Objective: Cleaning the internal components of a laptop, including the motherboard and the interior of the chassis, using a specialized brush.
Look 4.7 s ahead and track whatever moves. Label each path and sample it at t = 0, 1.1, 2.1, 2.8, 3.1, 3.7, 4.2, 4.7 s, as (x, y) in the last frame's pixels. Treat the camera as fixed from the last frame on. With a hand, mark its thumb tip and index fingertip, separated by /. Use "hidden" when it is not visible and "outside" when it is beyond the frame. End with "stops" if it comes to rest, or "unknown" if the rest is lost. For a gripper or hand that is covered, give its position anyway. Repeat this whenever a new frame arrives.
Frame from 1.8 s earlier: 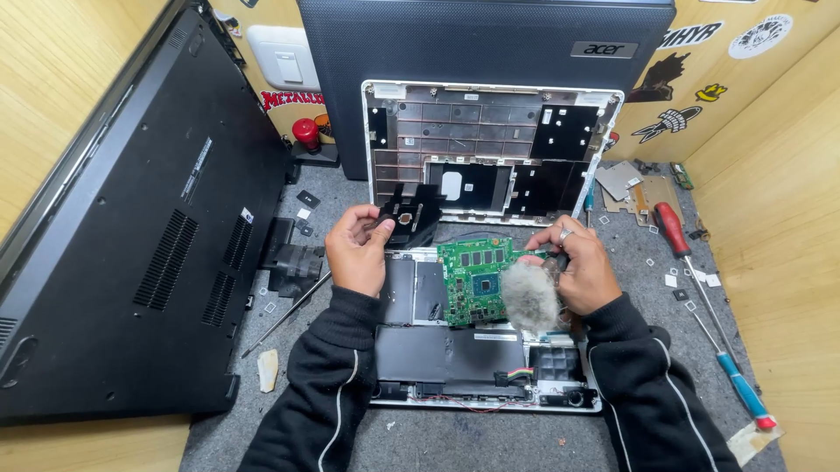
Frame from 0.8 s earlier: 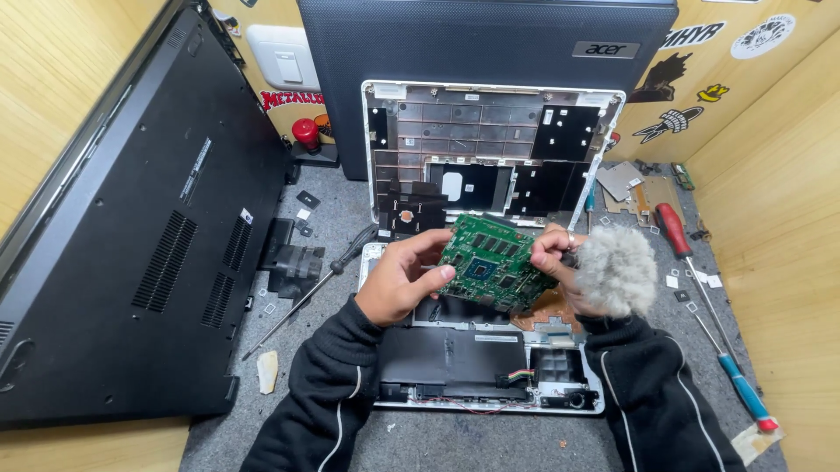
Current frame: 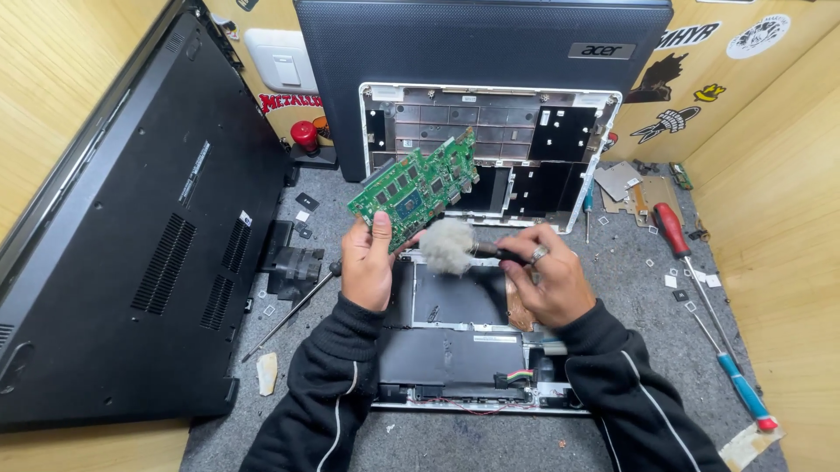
fluffy brush with black handle: (475, 249) (540, 191) (473, 227) (504, 203) (490, 221) (485, 226) (519, 200) (534, 188)
left hand: (376, 221)/(395, 217) (396, 222)/(411, 220) (395, 222)/(410, 220) (394, 224)/(410, 216) (388, 220)/(406, 214) (393, 220)/(413, 227) (389, 218)/(410, 219) (388, 221)/(408, 221)
right hand: (503, 258)/(495, 242) (571, 229)/(568, 210) (520, 245)/(512, 235) (547, 231)/(545, 221) (537, 242)/(531, 234) (531, 242)/(525, 234) (555, 231)/(552, 220) (571, 226)/(571, 216)

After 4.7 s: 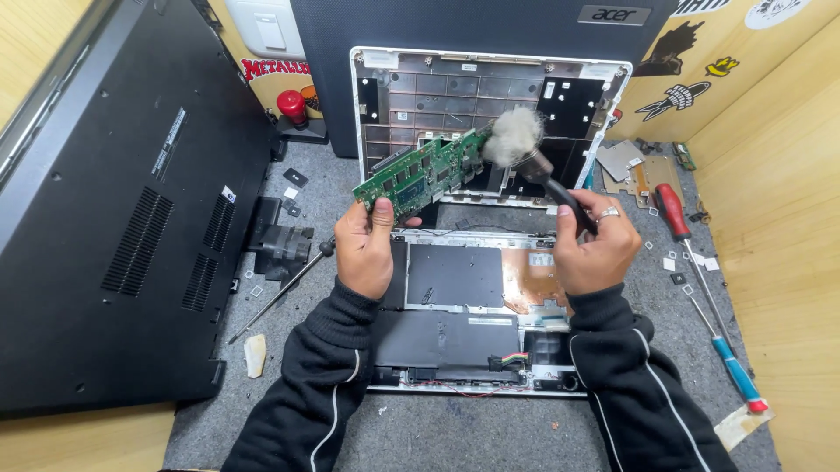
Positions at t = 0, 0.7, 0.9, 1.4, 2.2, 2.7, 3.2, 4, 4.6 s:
green laptop motherboard: (421, 176) (415, 175) (415, 166) (416, 173) (420, 177) (412, 187) (409, 197) (410, 211) (414, 204)
fluffy brush with black handle: (533, 165) (523, 166) (476, 209) (517, 167) (445, 237) (458, 223) (486, 198) (486, 194) (495, 188)
left hand: (380, 199)/(401, 199) (380, 198)/(403, 202) (372, 201)/(390, 201) (377, 201)/(396, 199) (361, 206)/(382, 156) (361, 210)/(395, 158) (359, 209)/(390, 163) (371, 215)/(407, 167) (362, 211)/(396, 163)
right hand: (570, 206)/(570, 195) (564, 208)/(562, 197) (530, 228)/(524, 218) (558, 209)/(558, 197) (483, 254)/(478, 239) (495, 246)/(496, 231) (520, 229)/(525, 218) (519, 227)/(527, 217) (525, 223)/(534, 212)

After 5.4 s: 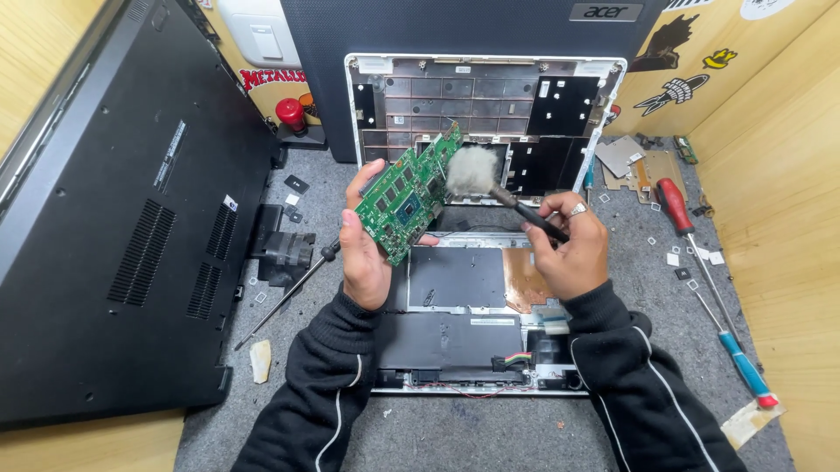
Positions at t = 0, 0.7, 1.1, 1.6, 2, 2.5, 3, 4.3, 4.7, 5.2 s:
green laptop motherboard: (408, 194) (408, 198) (416, 202) (448, 208) (410, 206) (401, 192) (397, 193) (379, 190) (403, 203) (427, 220)
fluffy brush with black handle: (499, 193) (488, 212) (516, 179) (455, 242) (469, 229) (465, 231) (465, 227) (482, 208) (501, 192) (512, 188)
left hand: (339, 210)/(373, 164) (330, 206)/(370, 160) (330, 205)/(374, 161) (365, 215)/(415, 179) (349, 212)/(394, 167) (326, 208)/(368, 160) (315, 208)/(349, 159) (295, 206)/(330, 152) (326, 208)/(368, 160) (357, 215)/(402, 169)
right hand: (532, 224)/(543, 219) (526, 226)/(531, 227) (541, 218)/(556, 216) (494, 252)/(502, 244) (503, 241)/(511, 236) (502, 240)/(512, 237) (499, 239)/(513, 238) (517, 227)/(530, 226) (534, 216)/(546, 219) (545, 213)/(553, 217)

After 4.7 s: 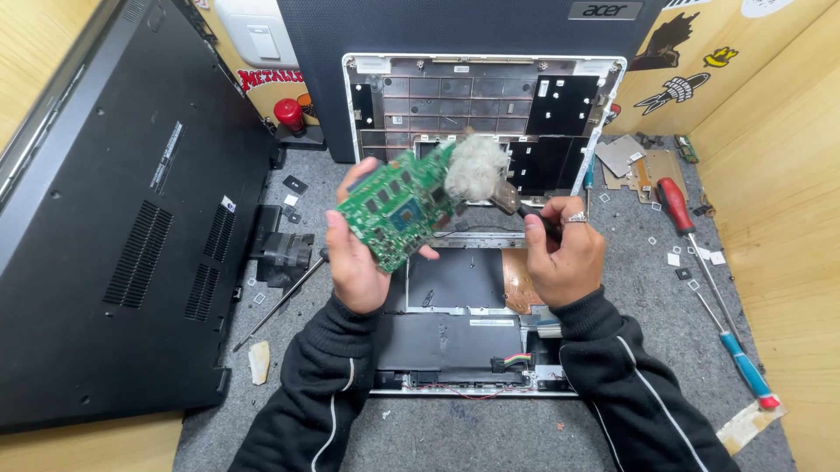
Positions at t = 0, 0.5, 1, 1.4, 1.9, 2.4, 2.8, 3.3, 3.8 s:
green laptop motherboard: (403, 205) (427, 221) (440, 231) (419, 213) (398, 190) (401, 190) (410, 203) (418, 210) (418, 216)
fluffy brush with black handle: (501, 193) (512, 188) (513, 186) (532, 185) (460, 243) (464, 233) (507, 186) (511, 183) (502, 188)
left hand: (325, 210)/(367, 161) (356, 216)/(402, 170) (376, 222)/(422, 180) (343, 213)/(387, 165) (320, 211)/(348, 159) (326, 212)/(351, 162) (342, 214)/(377, 163) (356, 218)/(391, 169) (360, 222)/(397, 171)
right hand: (534, 216)/(546, 220) (546, 213)/(553, 218) (545, 212)/(553, 216) (562, 213)/(568, 213) (495, 249)/(503, 235) (498, 245)/(509, 231) (533, 212)/(548, 209) (536, 210)/(551, 206) (528, 216)/(542, 208)

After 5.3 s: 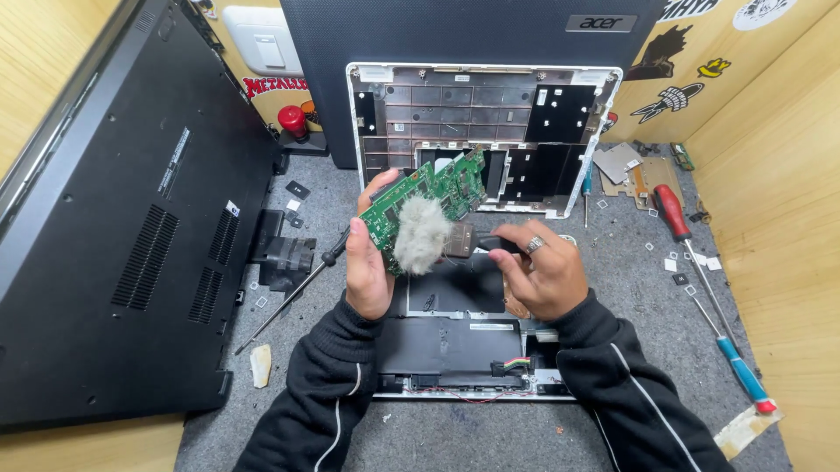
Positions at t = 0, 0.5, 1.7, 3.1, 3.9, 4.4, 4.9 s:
green laptop motherboard: (428, 199) (403, 196) (399, 191) (401, 199) stops
fluffy brush with black handle: (457, 239) (464, 240) (448, 241) (530, 170) (457, 232) (504, 182) (511, 179)
left hand: (351, 219)/(386, 175) (332, 217)/(361, 168) (314, 215)/(346, 165) (318, 215)/(355, 164) stops
right hand: (494, 251)/(496, 237) (497, 247)/(497, 239) (489, 253)/(495, 233) (569, 204)/(556, 219) (500, 244)/(484, 243) (529, 219)/(544, 208) (535, 218)/(544, 208)

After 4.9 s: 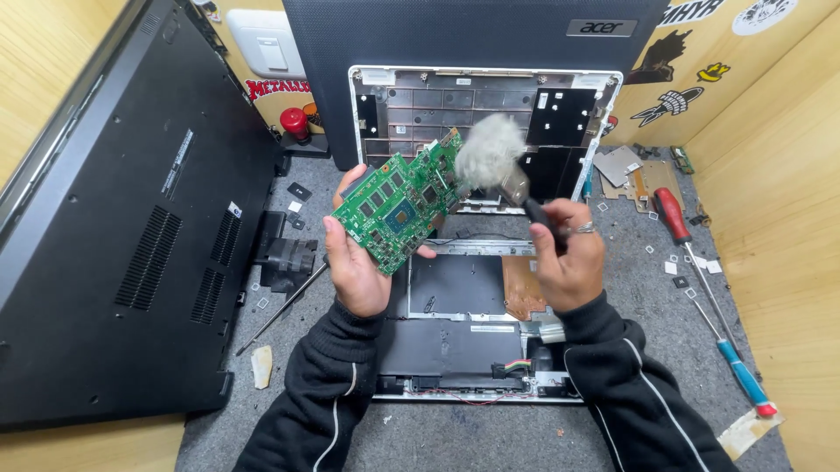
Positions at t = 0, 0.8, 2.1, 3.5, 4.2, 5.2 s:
green laptop motherboard: (400, 203) (402, 199) (405, 203) (399, 203) (427, 207) (413, 209)
fluffy brush with black handle: (512, 182) (456, 238) (520, 178) (477, 230) (458, 252) (511, 203)
left hand: (322, 218)/(358, 166) (324, 217)/(354, 169) (324, 218)/(363, 165) (330, 218)/(362, 170) (350, 220)/(389, 176) (359, 222)/(390, 171)
right hand: (536, 221)/(545, 211) (503, 242)/(493, 239) (548, 215)/(544, 219) (524, 235)/(505, 239) (500, 250)/(510, 250) (551, 222)/(555, 225)

